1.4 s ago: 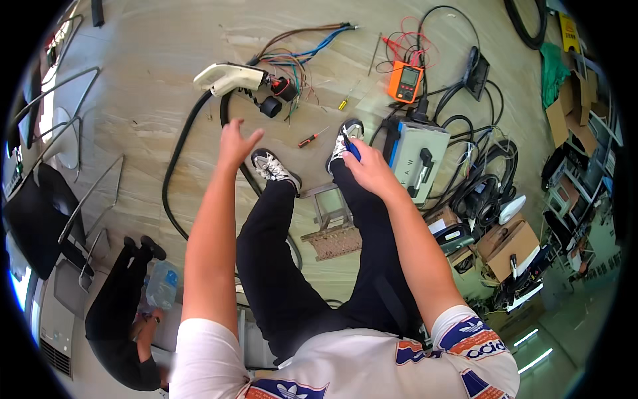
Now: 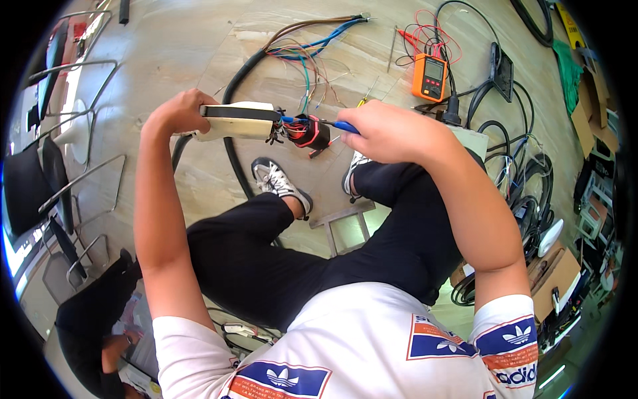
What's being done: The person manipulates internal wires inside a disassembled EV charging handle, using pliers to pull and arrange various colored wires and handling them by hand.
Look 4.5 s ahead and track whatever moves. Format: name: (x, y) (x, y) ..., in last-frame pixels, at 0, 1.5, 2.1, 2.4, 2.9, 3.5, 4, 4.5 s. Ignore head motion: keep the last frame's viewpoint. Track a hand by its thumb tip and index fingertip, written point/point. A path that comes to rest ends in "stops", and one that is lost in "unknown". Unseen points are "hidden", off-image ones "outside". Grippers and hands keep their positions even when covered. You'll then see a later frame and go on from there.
white EV charging handle with black plug head, wires and cable: (242, 121) (214, 232) (217, 231) (217, 234) (216, 233) (218, 228) (240, 163) (241, 145)
blue-handled pliers: (342, 126) (360, 232) (353, 238) (341, 243) (344, 227) (344, 222) (319, 166) (312, 148)
left hand: (200, 130)/(216, 110) (161, 253)/(173, 209) (163, 253)/(175, 209) (169, 255)/(178, 212) (164, 257)/(174, 211) (166, 250)/(181, 206) (189, 169)/(207, 142) (192, 147)/(212, 125)
right hand: (344, 140)/(348, 131) (327, 246)/(344, 240) (321, 239)/(335, 239) (323, 235)/(335, 237) (324, 230)/(336, 233) (318, 235)/(334, 234) (299, 179)/(315, 175) (296, 162)/(316, 158)

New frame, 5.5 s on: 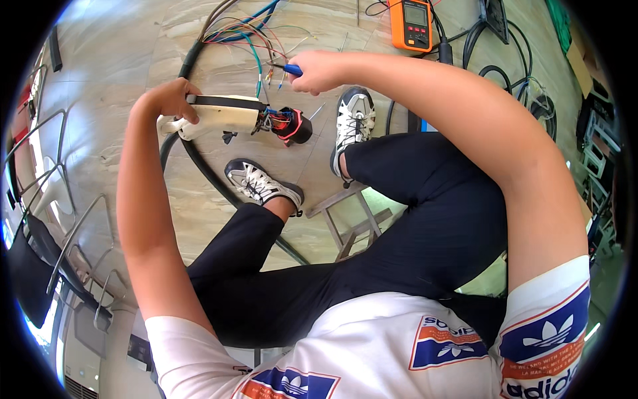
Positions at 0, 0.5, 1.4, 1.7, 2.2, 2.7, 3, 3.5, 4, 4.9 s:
white EV charging handle with black plug head, wires and cable: (225, 115) (230, 93) (218, 86) (218, 86) (218, 86) (218, 86) (218, 86) (221, 86) (178, 131) (213, 337)
blue-handled pliers: (291, 69) (306, 67) (310, 63) (312, 57) (318, 57) (353, 46) (361, 55) stops
left hand: (188, 124)/(195, 109) (200, 93)/(202, 80) (265, 91)/(259, 89) (263, 94)/(257, 96) (269, 152)/(270, 160) (235, 156)/(229, 154) (285, 130)/(274, 130) (300, 98)/(273, 103) (214, 182)/(229, 164) outside
right hand: (292, 88)/(297, 85) (309, 88)/(311, 87) (311, 77)/(311, 77) (311, 69)/(314, 73) (320, 68)/(326, 66) (359, 51)/(359, 51) (367, 59)/(366, 58) (371, 64)/(363, 44) (266, 103)/(251, 88) (237, 313)/(189, 318)

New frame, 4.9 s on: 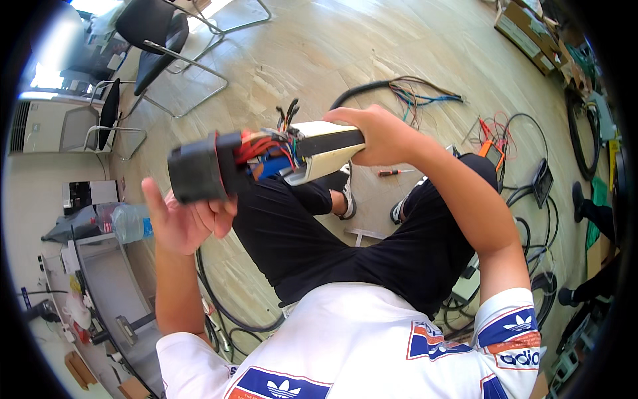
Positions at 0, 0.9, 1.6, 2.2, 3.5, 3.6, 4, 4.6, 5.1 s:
white EV charging handle with black plug head, wires and cable: (321, 148) (385, 144) (381, 156) (382, 148) (379, 127) (380, 127) stops
left hand: (139, 181)/(219, 162) (286, 45)/(332, 50) (323, 59)/(331, 73) (335, 56)/(345, 64) (336, 117)/(331, 108) (335, 118)/(331, 108) (347, 127)/(350, 112) (346, 128)/(351, 113) (334, 131)/(336, 119)
right hand: (352, 154)/(326, 125) (399, 181)/(389, 146) (389, 178)/(391, 167) (385, 178)/(389, 158) (387, 174)/(391, 152) stops

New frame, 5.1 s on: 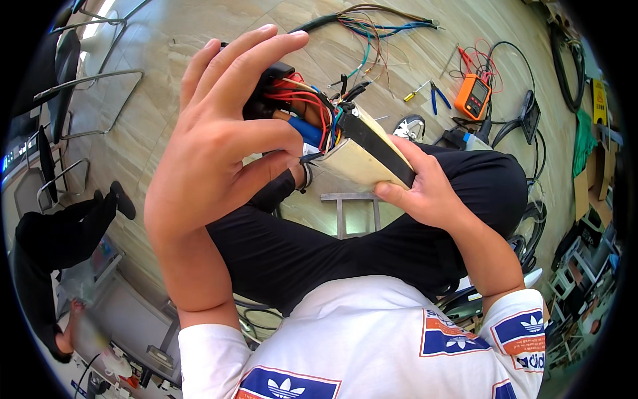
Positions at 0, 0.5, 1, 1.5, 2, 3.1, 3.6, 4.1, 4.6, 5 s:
white EV charging handle with black plug head, wires and cable: (366, 149) (362, 146) (368, 138) (362, 154) (363, 153) (361, 158) (344, 182) (347, 172) stops
left hand: (278, 167)/(277, 148) (268, 161)/(263, 150) (270, 154)/(274, 135) (290, 122)/(299, 93) (284, 118)/(281, 109) (277, 159)/(283, 139) (275, 185)/(276, 166) (263, 192)/(263, 177) (261, 185)/(258, 162) (267, 193)/(271, 166)
right hand: (372, 190)/(374, 142) (371, 187)/(375, 138) (374, 176)/(378, 135) (369, 192)/(376, 142) (369, 192)/(376, 143) (367, 201)/(372, 146) (357, 219)/(360, 158) stops

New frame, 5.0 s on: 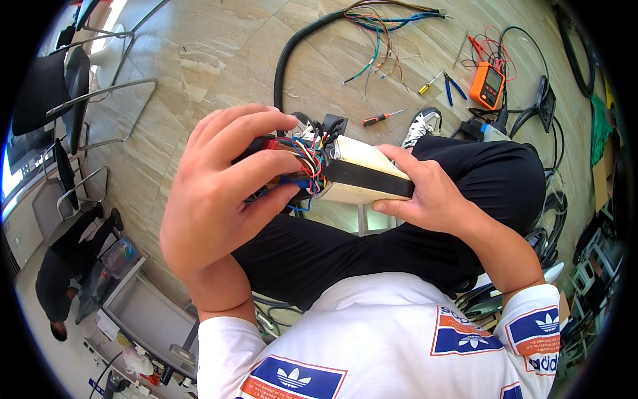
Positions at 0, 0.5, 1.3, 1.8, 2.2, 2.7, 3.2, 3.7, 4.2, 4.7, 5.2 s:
white EV charging handle with black plug head, wires and cable: (359, 173) (361, 169) (363, 161) (362, 162) (369, 150) (350, 131) (339, 137) (345, 135) (339, 154) (345, 147) (345, 152)
left hand: (280, 192)/(281, 166) (286, 192)/(283, 175) (287, 179)/(285, 135) (287, 195)/(288, 150) (262, 161)/(268, 80) (256, 116)/(244, 74) (253, 118)/(242, 80) (263, 126)/(257, 76) (253, 147)/(271, 125) (269, 157)/(266, 145) (274, 156)/(275, 138)
right hand: (373, 211)/(375, 152) (374, 207)/(376, 149) (377, 199)/(380, 144) (377, 199)/(381, 144) (384, 182)/(387, 134) (372, 174)/(368, 128) (360, 172)/(356, 121) (363, 172)/(365, 126) (356, 187)/(359, 136) (366, 182)/(365, 131) (366, 185)/(366, 136)

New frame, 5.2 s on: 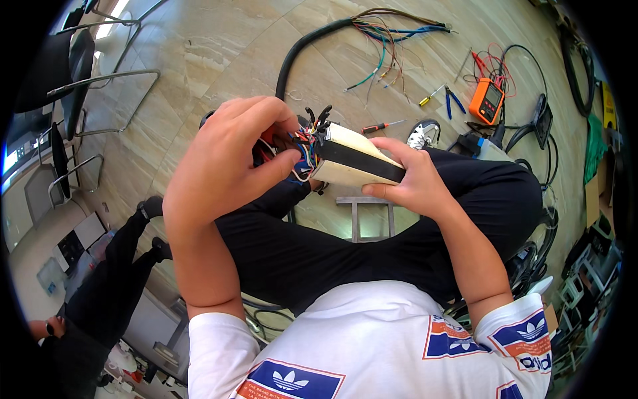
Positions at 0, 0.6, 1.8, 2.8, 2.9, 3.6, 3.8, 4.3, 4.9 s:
white EV charging handle with black plug head, wires and cable: (351, 158) (342, 175) (350, 144) (345, 135) (344, 135) (342, 141) (343, 137) (344, 138) (342, 150)
left hand: (281, 156)/(285, 137) (271, 181)/(282, 165) (295, 132)/(309, 122) (286, 137)/(299, 102) (290, 140)/(303, 105) (284, 174)/(313, 160) (294, 168)/(301, 151) (275, 100)/(281, 94) (282, 98)/(276, 107)
right hand: (367, 191)/(370, 143) (366, 203)/(363, 151) (360, 180)/(368, 135) (360, 172)/(369, 130) (360, 173)/(369, 130) (359, 177)/(365, 134) (359, 175)/(366, 133) (359, 175)/(366, 134) (361, 185)/(362, 139)

